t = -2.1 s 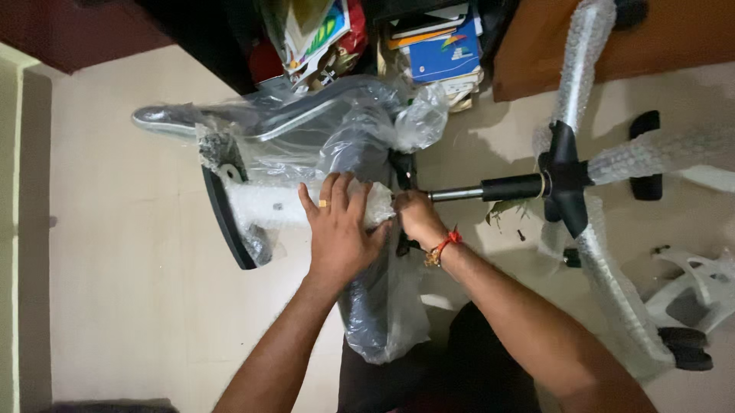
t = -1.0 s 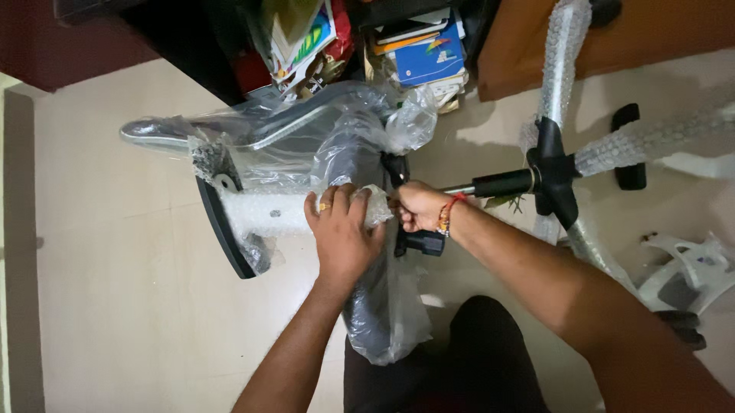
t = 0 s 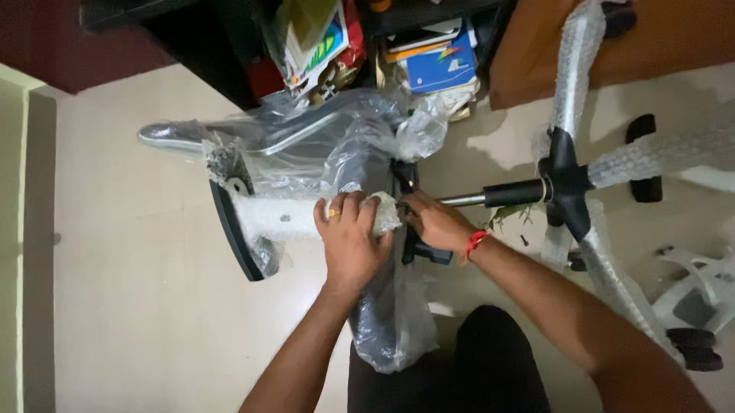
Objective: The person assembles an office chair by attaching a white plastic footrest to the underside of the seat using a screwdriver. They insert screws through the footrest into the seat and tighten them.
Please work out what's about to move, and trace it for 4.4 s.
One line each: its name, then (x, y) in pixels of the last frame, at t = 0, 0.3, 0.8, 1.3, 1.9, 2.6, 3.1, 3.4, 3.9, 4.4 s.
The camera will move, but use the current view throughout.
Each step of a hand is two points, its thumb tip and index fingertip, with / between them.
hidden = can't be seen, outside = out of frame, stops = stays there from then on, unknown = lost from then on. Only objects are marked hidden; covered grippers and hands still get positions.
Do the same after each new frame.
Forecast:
black hex key: (403, 206) (403, 203) (403, 197) (399, 176) (401, 205) (409, 206) (404, 209) (411, 215) (406, 203) (425, 221)
left hand: (389, 233)/(377, 197) (388, 233)/(376, 197) (389, 233)/(376, 197) (387, 233)/(374, 199) (386, 233)/(370, 192) (314, 222)/(320, 199) stops
right hand: (409, 216)/(403, 197) (420, 218)/(410, 205) (412, 200)/(402, 194) (404, 198)/(400, 173) (407, 212)/(407, 218) (418, 210)/(416, 207) (409, 214)/(408, 199) (426, 238)/(414, 230) (414, 201)/(412, 197) (431, 219)/(426, 215)

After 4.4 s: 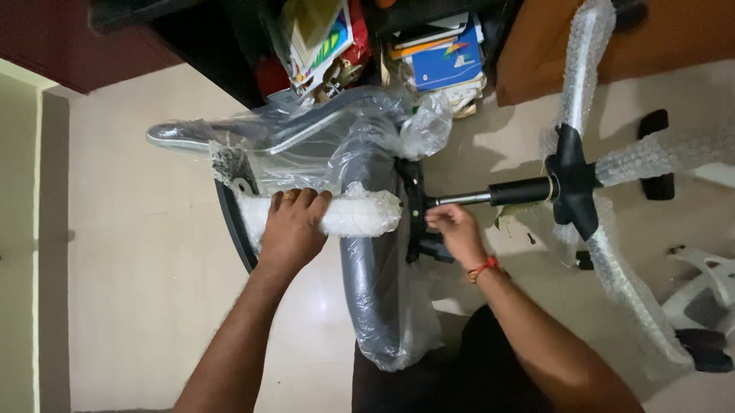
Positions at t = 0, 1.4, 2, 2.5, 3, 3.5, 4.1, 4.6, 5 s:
black hex key: (430, 218) (458, 231) (443, 214) (416, 198) (412, 204) (410, 204) (413, 203) (410, 196) (406, 190)
right hand: (435, 216)/(430, 213) (456, 232)/(449, 219) (442, 219)/(437, 214) (420, 214)/(413, 195) (422, 204)/(418, 201) (414, 205)/(416, 204) (414, 206)/(419, 204) (411, 195)/(416, 202) (409, 199)/(406, 187)

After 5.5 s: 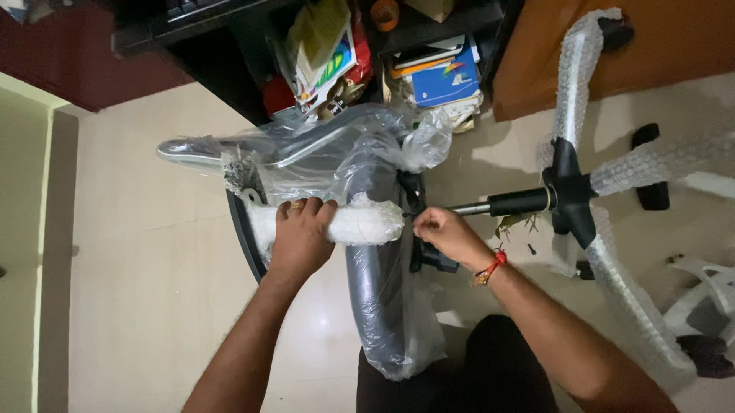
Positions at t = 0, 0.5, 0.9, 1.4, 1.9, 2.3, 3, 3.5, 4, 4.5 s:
white bubble-wrapped armrest with black pad: (301, 223) (303, 224) (302, 222) (303, 224) (305, 223) (304, 214) (312, 224) (324, 286) (330, 305) (323, 330)
black hex key: (412, 217) (416, 211) (416, 213) (416, 225) (421, 215) (425, 206) (438, 210) (447, 248) (446, 265) (437, 285)
black screw: (405, 216) (408, 216) (407, 214) (407, 216) (410, 213) (411, 207) (423, 208) (425, 248) (424, 269) (402, 303)
left hand: (328, 231)/(332, 205) (332, 235)/(334, 206) (331, 232)/(333, 205) (330, 235)/(334, 206) (330, 229)/(336, 204) (331, 225)/(336, 198) (338, 241)/(332, 208) (336, 291)/(324, 267) (348, 316)/(326, 286) (335, 336)/(319, 305)
right hand: (416, 229)/(416, 230) (426, 207)/(418, 200) (417, 218)/(420, 208) (428, 241)/(423, 236) (429, 230)/(431, 217) (432, 222)/(430, 209) (445, 220)/(443, 207) (451, 254)/(450, 243) (457, 273)/(457, 265) (434, 286)/(424, 285)

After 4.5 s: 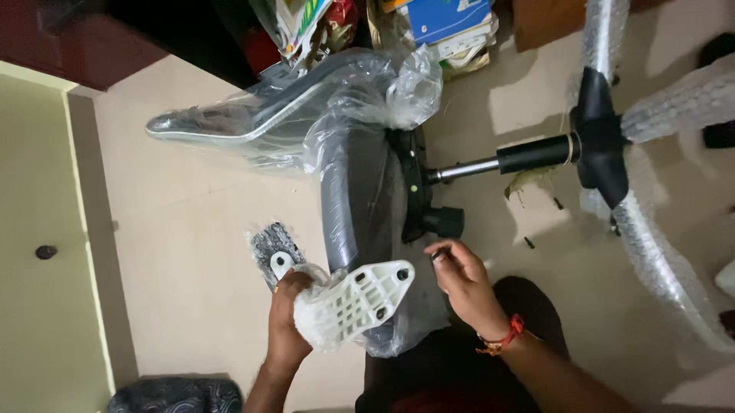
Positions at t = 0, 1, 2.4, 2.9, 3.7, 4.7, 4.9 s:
white bubble-wrapped armrest with black pad: (318, 307) (322, 331) (329, 324) stops
black hex key: (439, 255) (372, 215) (369, 212) (374, 239) (373, 209) (366, 213) (365, 213)
black screw: (402, 274) (420, 325) (431, 321) (432, 320) (431, 318) stops
left hand: (332, 311)/(311, 283) (326, 306)/(321, 287) (339, 306)/(329, 282) stops
right hand: (435, 257)/(424, 255) (377, 217)/(379, 227) (372, 212)/(374, 221) (380, 237)/(368, 214) (380, 211)/(374, 215) (366, 213)/(367, 235) (366, 219)/(375, 225)

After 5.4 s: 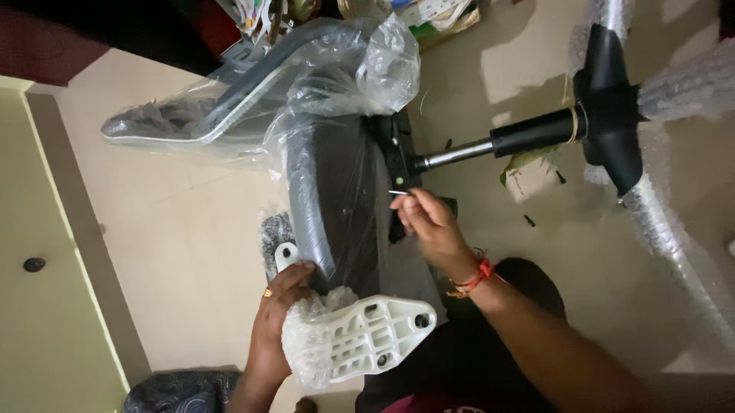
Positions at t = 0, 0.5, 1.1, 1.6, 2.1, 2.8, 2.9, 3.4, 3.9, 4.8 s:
white bubble-wrapped armrest with black pad: (312, 333) (270, 275) (209, 253) (210, 257) (214, 259) (224, 252) (230, 248) (250, 218) (250, 198) (245, 208)
black hex key: (399, 193) (401, 205) (365, 203) (361, 213) (360, 219) (355, 214) (371, 215) hidden hidden hidden
black screw: (421, 320) (369, 236) (298, 199) (300, 206) (304, 206) (315, 203) (326, 205) (366, 196) (363, 185) (358, 184)
left hand: (326, 318)/(312, 289) (274, 278)/(251, 250) (245, 258)/(211, 233) (241, 263)/(220, 241) (248, 264)/(195, 234) (250, 258)/(206, 228) (247, 256)/(211, 227) (260, 222)/(250, 197) (261, 206)/(259, 176) (261, 209)/(255, 181)
right hand: (407, 199)/(396, 209) (399, 212)/(390, 208) (358, 218)/(361, 199) (359, 227)/(356, 200) (341, 233)/(341, 223) (332, 246)/(344, 211) (347, 229)/(355, 201) (373, 184)/(359, 190) (369, 178)/(365, 187) (362, 178)/(361, 181)

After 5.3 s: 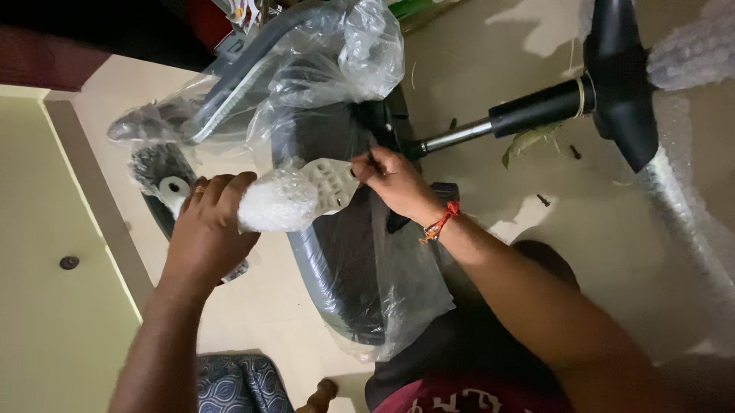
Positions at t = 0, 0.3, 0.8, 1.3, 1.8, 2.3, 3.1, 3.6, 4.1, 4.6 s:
black hex key: hidden hidden hidden hidden (372, 172) (370, 174) (561, 195) (556, 199) (539, 194) (389, 210)
black screw: (543, 200) (543, 200) (543, 200) (543, 200) (543, 200) (543, 200) (543, 200) (551, 203) (509, 219) (317, 268)
left hand: (256, 223)/(249, 175) (269, 235)/(258, 176) (290, 247)/(261, 175) (277, 238)/(276, 176) (281, 237)/(281, 171) (281, 233)/(282, 169) (285, 233)/(282, 164) (288, 228)/(290, 158) (285, 219)/(287, 146) (286, 218)/(283, 147)
right hand: (354, 167)/(354, 168) (353, 170)/(357, 173) (350, 170)/(351, 168) (354, 175)/(351, 172) (358, 180)/(362, 173) (357, 180)/(369, 171) (549, 211)/(559, 200) (549, 208)/(556, 210) (520, 208)/(532, 210) (367, 214)/(377, 206)

